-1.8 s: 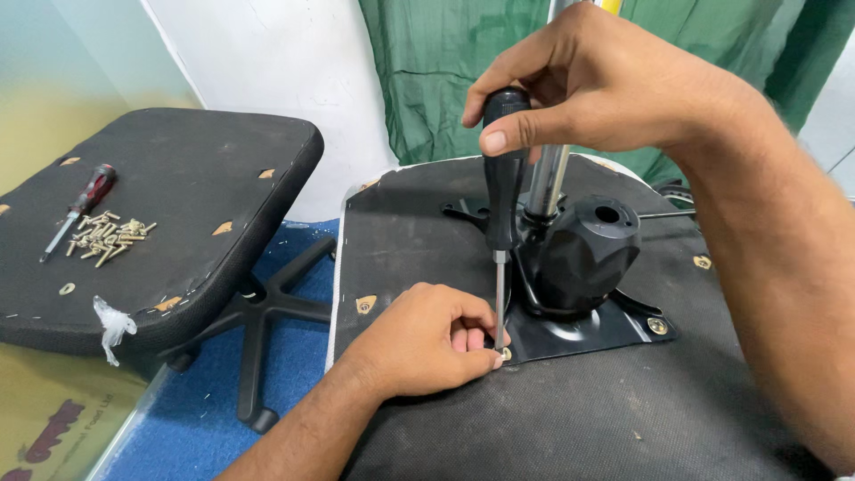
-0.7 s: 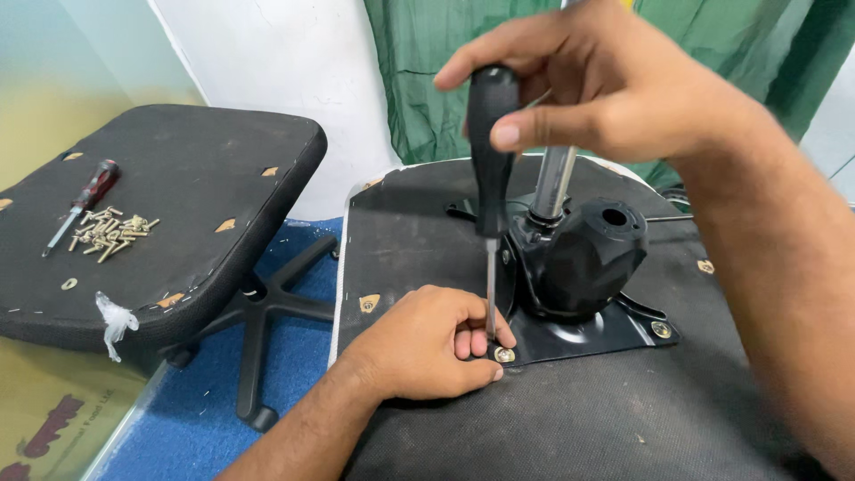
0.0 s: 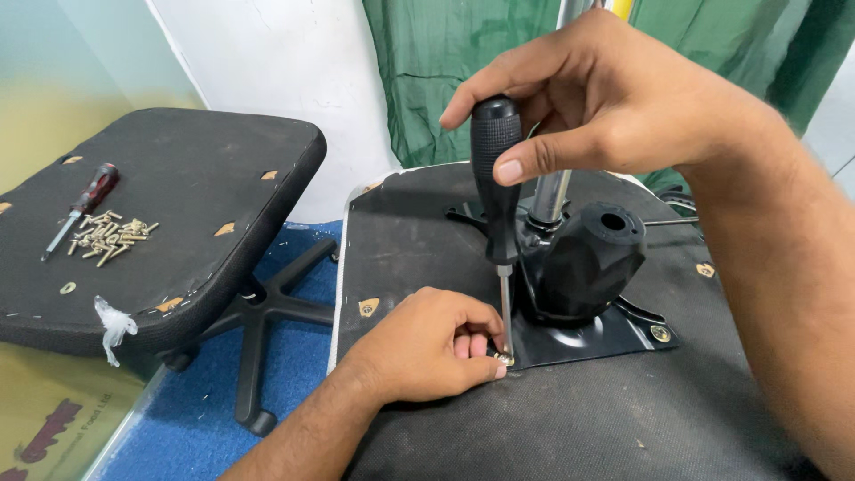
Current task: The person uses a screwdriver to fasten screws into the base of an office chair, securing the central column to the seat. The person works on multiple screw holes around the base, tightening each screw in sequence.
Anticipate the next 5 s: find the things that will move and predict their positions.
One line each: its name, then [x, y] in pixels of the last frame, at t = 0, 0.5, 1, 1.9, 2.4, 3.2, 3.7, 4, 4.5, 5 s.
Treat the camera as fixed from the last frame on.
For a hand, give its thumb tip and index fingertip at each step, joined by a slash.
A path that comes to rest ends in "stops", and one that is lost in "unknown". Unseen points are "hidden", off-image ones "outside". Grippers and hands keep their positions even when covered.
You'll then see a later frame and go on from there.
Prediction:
black-handled screwdriver: [501, 220] [499, 220] [501, 221] [509, 217] [507, 222] [521, 231] [516, 224] stops
left hand: [498, 372]/[495, 351] [496, 361]/[495, 348] [502, 364]/[495, 347] [499, 364]/[493, 351] [500, 367]/[496, 352] [495, 363]/[502, 349] [496, 350]/[500, 343] [494, 353]/[498, 343] [495, 370]/[497, 353] unknown
right hand: [501, 174]/[459, 120] [496, 185]/[469, 117] [514, 168]/[455, 112] [510, 170]/[473, 125] [523, 171]/[457, 117] [558, 182]/[490, 138] [543, 166]/[484, 119] [548, 171]/[487, 125] [539, 163]/[487, 121] [538, 165]/[490, 123]

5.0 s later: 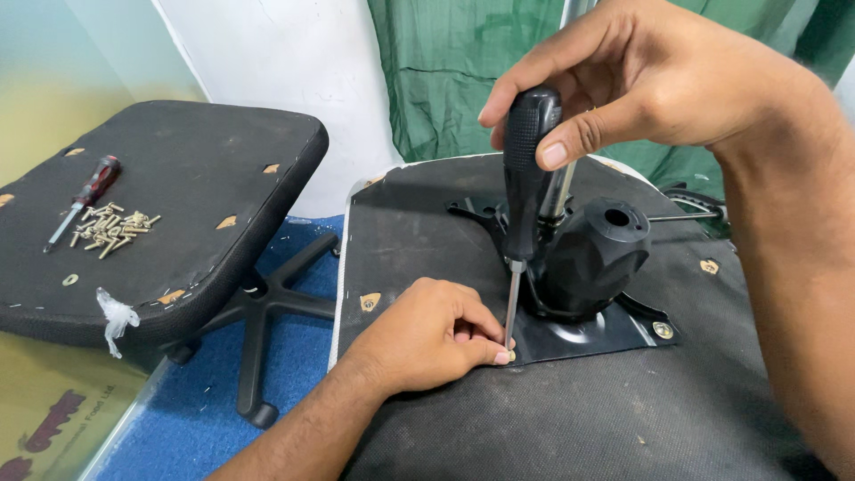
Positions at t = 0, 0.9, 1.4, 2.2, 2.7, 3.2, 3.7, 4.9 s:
black-handled screwdriver: [522, 215] [506, 215] [510, 221] [508, 222] [513, 220] [518, 227] [519, 223] [480, 182]
office chair seat with chrome column: [548, 275] [548, 275] [548, 275] [548, 275] [548, 275] [548, 275] [548, 275] [509, 256]
brass screw: [511, 357] [512, 358] [511, 359] [509, 359] [508, 358] [508, 360] [507, 363] [698, 343]
right hand: [544, 158]/[495, 116] [501, 149]/[449, 102] [509, 174]/[472, 122] [509, 157]/[472, 118] [535, 174]/[462, 118] [553, 180]/[486, 126] [528, 176]/[507, 130] [456, 157]/[414, 90]

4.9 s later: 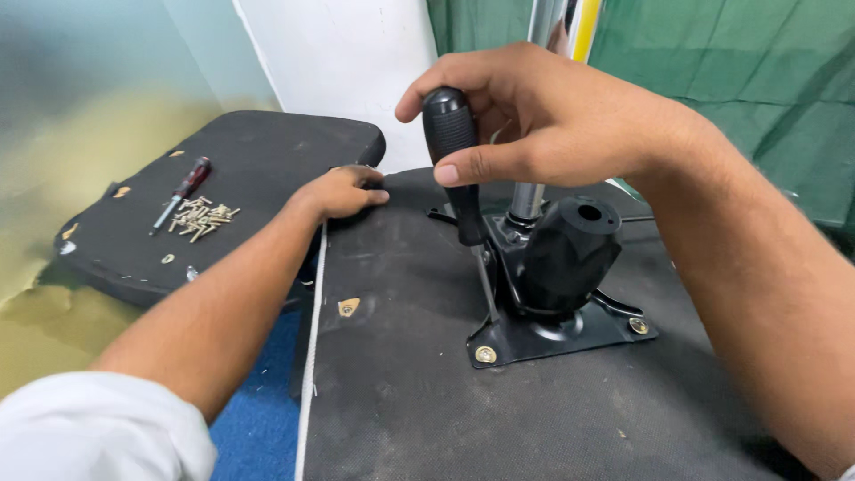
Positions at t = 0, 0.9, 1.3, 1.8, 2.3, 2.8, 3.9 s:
black-handled screwdriver: [465, 204] [619, 200] [642, 197] [666, 212] [643, 209] [624, 237] [437, 394]
office chair seat with chrome column: [526, 274] [522, 270] [542, 276] [544, 318] [542, 293] [506, 297] [506, 297]
left hand: [388, 197]/[382, 171] [378, 216]/[335, 210] [355, 250]/[304, 245] [331, 434]/[253, 426] [433, 331]/[464, 250] [431, 327]/[464, 261] [392, 333]/[431, 285]
right hand: [439, 181]/[406, 119] [571, 104]/[598, 52] [551, 93]/[560, 97] [569, 100]/[583, 103] [554, 98]/[578, 100] [594, 91]/[627, 91] [484, 444]/[475, 402]

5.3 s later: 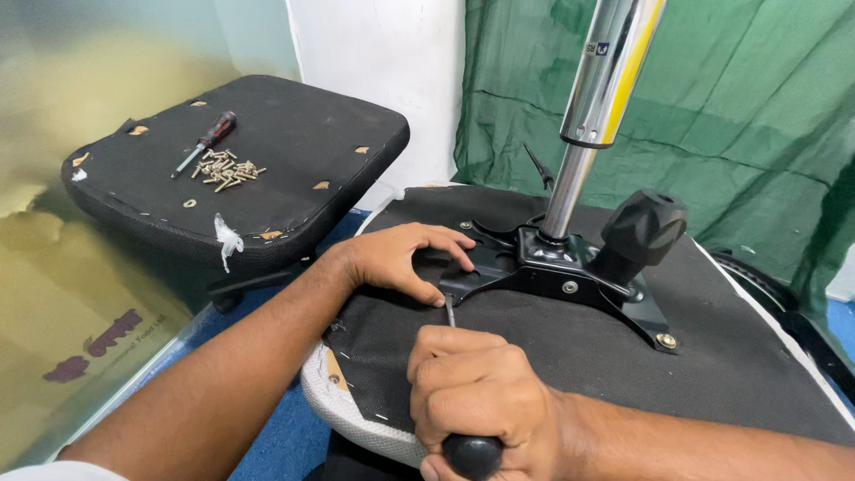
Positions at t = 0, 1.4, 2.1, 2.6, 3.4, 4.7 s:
black-handled screwdriver: [465, 408] [540, 300] [493, 388] [513, 225] [481, 200] [512, 201]
left hand: [435, 308]/[468, 272] [435, 306]/[467, 269] [433, 307]/[467, 270] [438, 306]/[471, 269] [446, 309]/[481, 274] [271, 209]/[267, 200]
right hand: [416, 464]/[449, 445] [509, 321]/[528, 321] [472, 429]/[476, 411] [533, 170]/[529, 193] [463, 132]/[475, 154] [539, 123]/[542, 158]

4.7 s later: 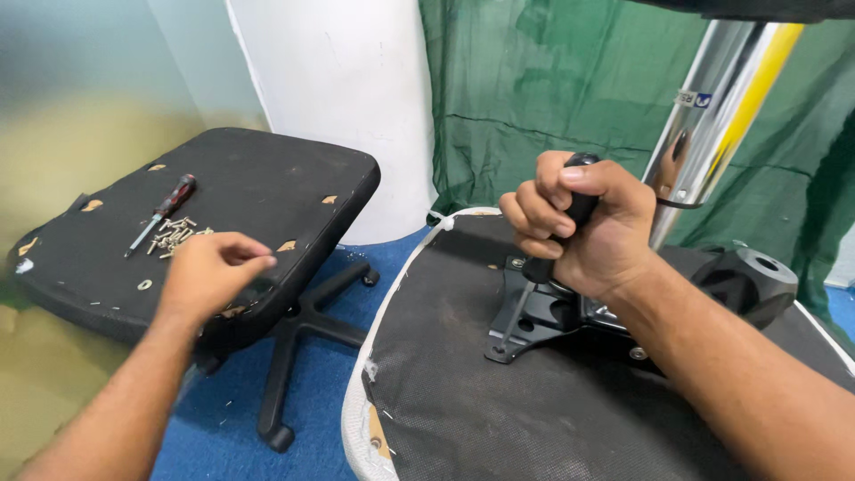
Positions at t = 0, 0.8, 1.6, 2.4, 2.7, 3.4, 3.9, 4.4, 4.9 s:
black-handled screwdriver: [545, 254] [515, 244] [524, 246] [518, 247] [518, 248] [512, 256] stops
brass screw: hidden [202, 257] [153, 255] [137, 260] [167, 259] [168, 252] [109, 240] [149, 270] [158, 274]
flat metal washer: [144, 285] [144, 285] [144, 285] [144, 285] [144, 285] [144, 285] [144, 285] [149, 279] [165, 279]
left hand: [269, 263]/[264, 253] [197, 263]/[193, 258] [149, 263]/[143, 256] [127, 257]/[133, 256] [155, 270]/[150, 259] [160, 258]/[155, 249] [112, 245]/[121, 243] [134, 305]/[143, 276] [163, 292]/[150, 282]
right hand: [569, 169]/[572, 204] [523, 159]/[530, 196] [522, 172]/[528, 206] [519, 171]/[524, 206] [513, 175]/[525, 210] [484, 203]/[491, 227] [478, 202]/[486, 226] [486, 200]/[493, 225] [485, 195]/[491, 223]

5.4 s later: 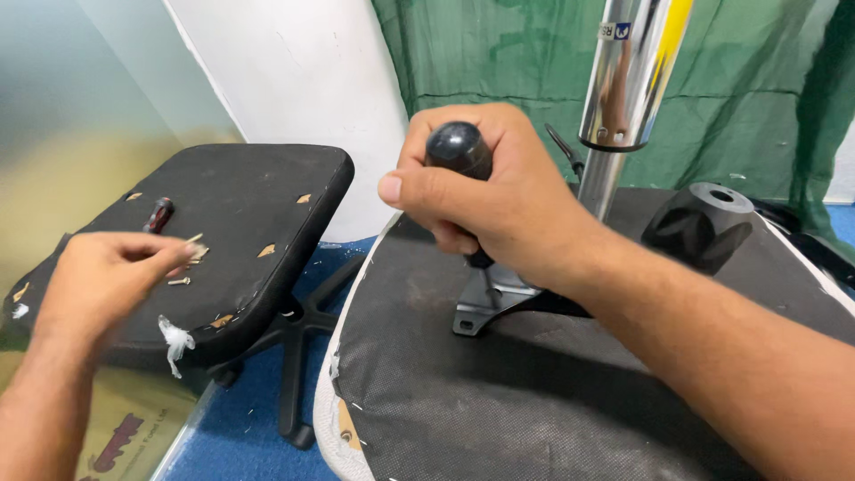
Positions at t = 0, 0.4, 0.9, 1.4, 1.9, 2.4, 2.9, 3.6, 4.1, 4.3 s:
black-handled screwdriver: [470, 220] [465, 161] [530, 197] [478, 169] [472, 207] [523, 234] [490, 202] [443, 238] [421, 248] [415, 246]
brass screw: [194, 239] [379, 172] [423, 181] [430, 200] [447, 320] [451, 337] [454, 335] [430, 343] [420, 347] [416, 347]
flat metal washer: [199, 250] [396, 195] [435, 172] [445, 253] [452, 314] [458, 335] [465, 333] [437, 345] [425, 350] [421, 350]
left hand: [181, 260]/[177, 258] [378, 191]/[384, 180] [401, 198]/[419, 184] [426, 206]/[433, 189] [435, 306]/[437, 302] [447, 339]/[450, 327] [442, 353]/[447, 338] [435, 357]/[439, 340] [427, 358]/[432, 343] [423, 359]/[428, 343]
right hand: [386, 191]/[415, 209] [398, 193]/[411, 196] [444, 169]/[445, 181] [439, 203]/[457, 210] [431, 248]/[447, 251] [416, 234]/[430, 236] [445, 71]/[453, 132] [433, 116]/[425, 188] [410, 137]/[407, 210] [401, 134]/[398, 206]

